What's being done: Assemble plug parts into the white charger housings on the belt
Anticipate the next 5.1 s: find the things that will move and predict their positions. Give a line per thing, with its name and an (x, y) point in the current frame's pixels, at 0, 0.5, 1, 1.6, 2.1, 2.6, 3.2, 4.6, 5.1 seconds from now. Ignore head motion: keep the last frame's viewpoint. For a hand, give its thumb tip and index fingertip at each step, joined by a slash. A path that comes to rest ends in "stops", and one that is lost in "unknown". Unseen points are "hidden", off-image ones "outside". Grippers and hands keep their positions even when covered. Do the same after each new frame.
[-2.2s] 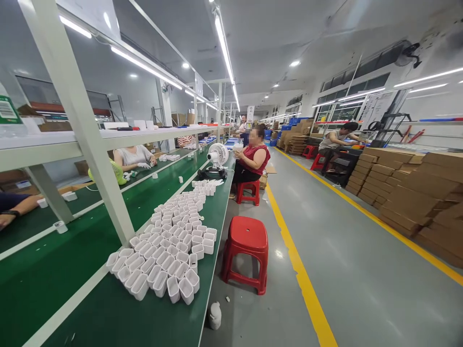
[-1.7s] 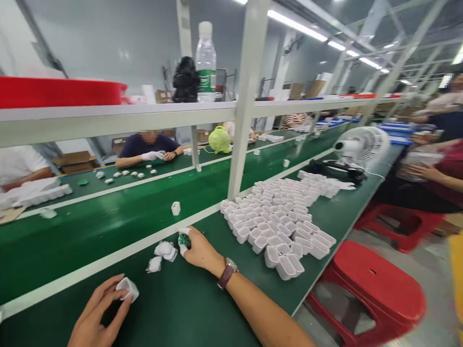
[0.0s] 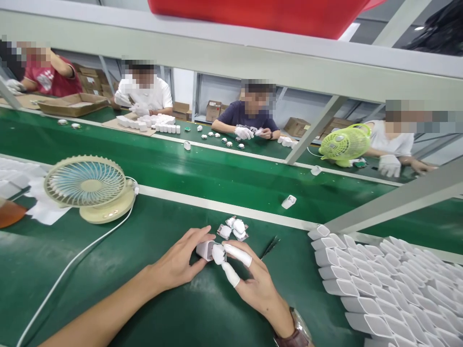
white charger housing: (205, 251) (204, 251) (205, 252) (212, 255) (215, 259) (216, 258) (214, 251) (205, 238) (207, 242)
black tweezers: (270, 247) (270, 247) (270, 247) (270, 247) (270, 247) (270, 247) (270, 247) (231, 257) (234, 262)
left hand: (203, 255)/(210, 225) (203, 257)/(211, 226) (205, 258)/(212, 227) (209, 264)/(212, 233) (213, 268)/(214, 238) (214, 270)/(215, 239) (215, 265)/(219, 239) (211, 245)/(203, 227) (214, 249)/(206, 230)
right hand: (228, 261)/(223, 244) (227, 262)/(222, 243) (225, 262)/(220, 243) (218, 269)/(216, 241) (221, 269)/(216, 247) (222, 267)/(215, 252) (218, 270)/(220, 244) (231, 257)/(222, 239) (229, 258)/(219, 243)

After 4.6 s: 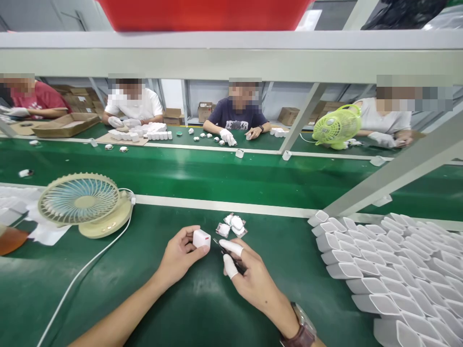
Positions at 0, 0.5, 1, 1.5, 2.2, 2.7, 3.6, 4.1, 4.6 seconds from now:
white charger housing: (202, 239) (207, 242) (206, 243) (212, 256) (206, 252) (198, 257) (207, 249) (208, 247) (233, 267)
black tweezers: (228, 254) (231, 259) (250, 235) (254, 228) (264, 238) stops
left hand: (208, 245)/(200, 228) (211, 249)/(203, 231) (207, 241)/(205, 231) (209, 264)/(217, 242) (210, 265)/(215, 238) (214, 268)/(209, 241) (212, 255)/(210, 243) (209, 249)/(212, 241) (210, 252)/(214, 247)
right hand: (228, 254)/(216, 237) (226, 255)/(215, 242) (248, 235)/(242, 223) (253, 232)/(248, 224) (220, 260)/(208, 250) (218, 263)/(216, 238) (220, 257)/(216, 240) (219, 260)/(216, 240) (216, 275)/(216, 242)

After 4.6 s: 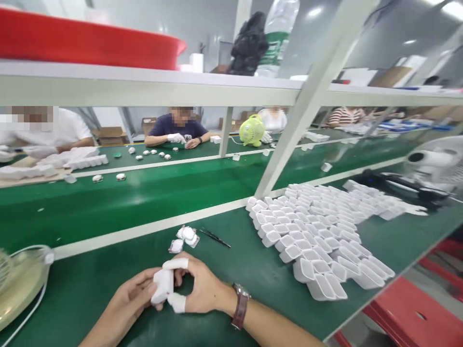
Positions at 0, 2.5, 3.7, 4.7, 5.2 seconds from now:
white charger housing: (163, 285) (171, 198) stops
white charger housing: hidden (144, 256) (151, 260) (153, 267) (153, 267)
left hand: (157, 278)/(165, 270) (146, 258)/(144, 254) (150, 268)/(149, 243) (143, 259)/(151, 246) (136, 251)/(146, 243)
right hand: (167, 300)/(161, 264) (172, 286)/(166, 278) (173, 283)/(168, 265) (214, 228)/(208, 225) (202, 243)/(192, 239)

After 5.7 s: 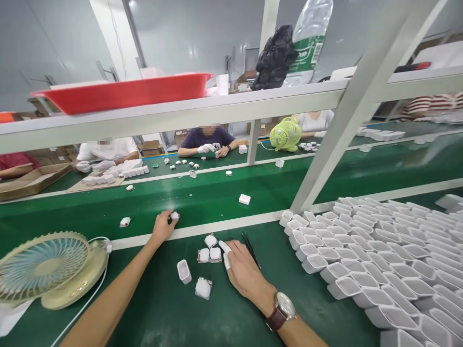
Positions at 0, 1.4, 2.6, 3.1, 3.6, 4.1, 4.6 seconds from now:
white charger housing: (184, 272) (184, 272) (182, 270) (182, 269) (182, 275) (183, 280) (187, 282)
white-padded charger circuit module: (203, 288) (203, 288) (200, 294) (197, 300) (200, 273) (196, 280) (195, 281)
white-padded charger circuit module: (125, 222) (205, 227) hidden hidden hidden hidden hidden
left hand: (180, 215)/(178, 208) (203, 229)/(203, 212) (187, 278)/(185, 252) (183, 280)/(183, 255) (181, 283)/(180, 255) (183, 286)/(181, 258) (184, 288)/(186, 262)
right hand: (231, 261)/(221, 254) (227, 255)/(218, 242) (212, 291)/(194, 281) (207, 299)/(185, 285) (208, 278)/(194, 264) (206, 288)/(192, 266) (205, 288)/(190, 266)

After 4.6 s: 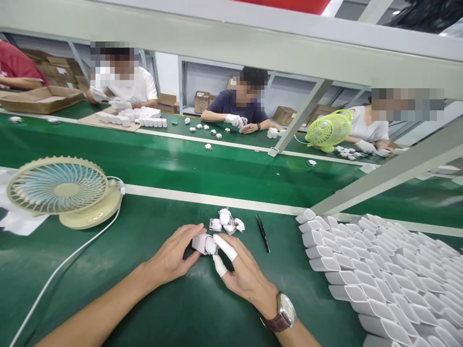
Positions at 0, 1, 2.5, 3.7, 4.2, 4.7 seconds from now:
white charger housing: (202, 244) (208, 246) (191, 231) (199, 241) stops
black tweezers: (263, 232) (263, 232) (266, 230) (229, 254) (240, 248) (256, 235)
left hand: (197, 248)/(205, 227) (205, 261)/(208, 234) (196, 232)/(189, 219) (206, 247)/(196, 230) (205, 246)/(195, 230) (198, 246)/(202, 230)
right hand: (220, 255)/(214, 233) (212, 259)/(212, 235) (263, 228)/(255, 221) (219, 252)/(213, 240) (230, 244)/(228, 231) (263, 232)/(247, 216)

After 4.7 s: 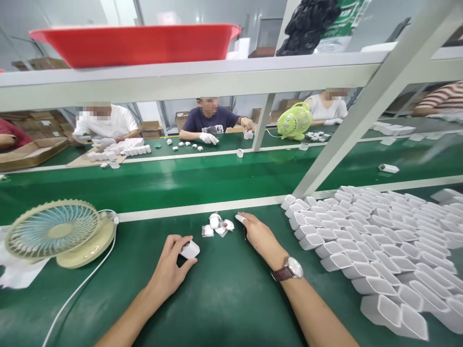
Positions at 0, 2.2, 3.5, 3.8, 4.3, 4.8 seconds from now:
white charger housing: (190, 251) (216, 191) stops
white charger housing: hidden (267, 221) (188, 247) (188, 247) (185, 249) (188, 255)
black tweezers: (245, 231) hidden (238, 224) stops
left hand: (192, 255)/(193, 238) (262, 226)/(253, 219) (188, 258)/(184, 229) (187, 255)/(185, 229) (189, 257)/(189, 230) (193, 265)/(193, 249)
right hand: (251, 226)/(234, 216) (231, 236)/(225, 234) (212, 260)/(203, 247) (215, 254)/(201, 243) (216, 250)/(203, 231) (212, 251)/(203, 234)

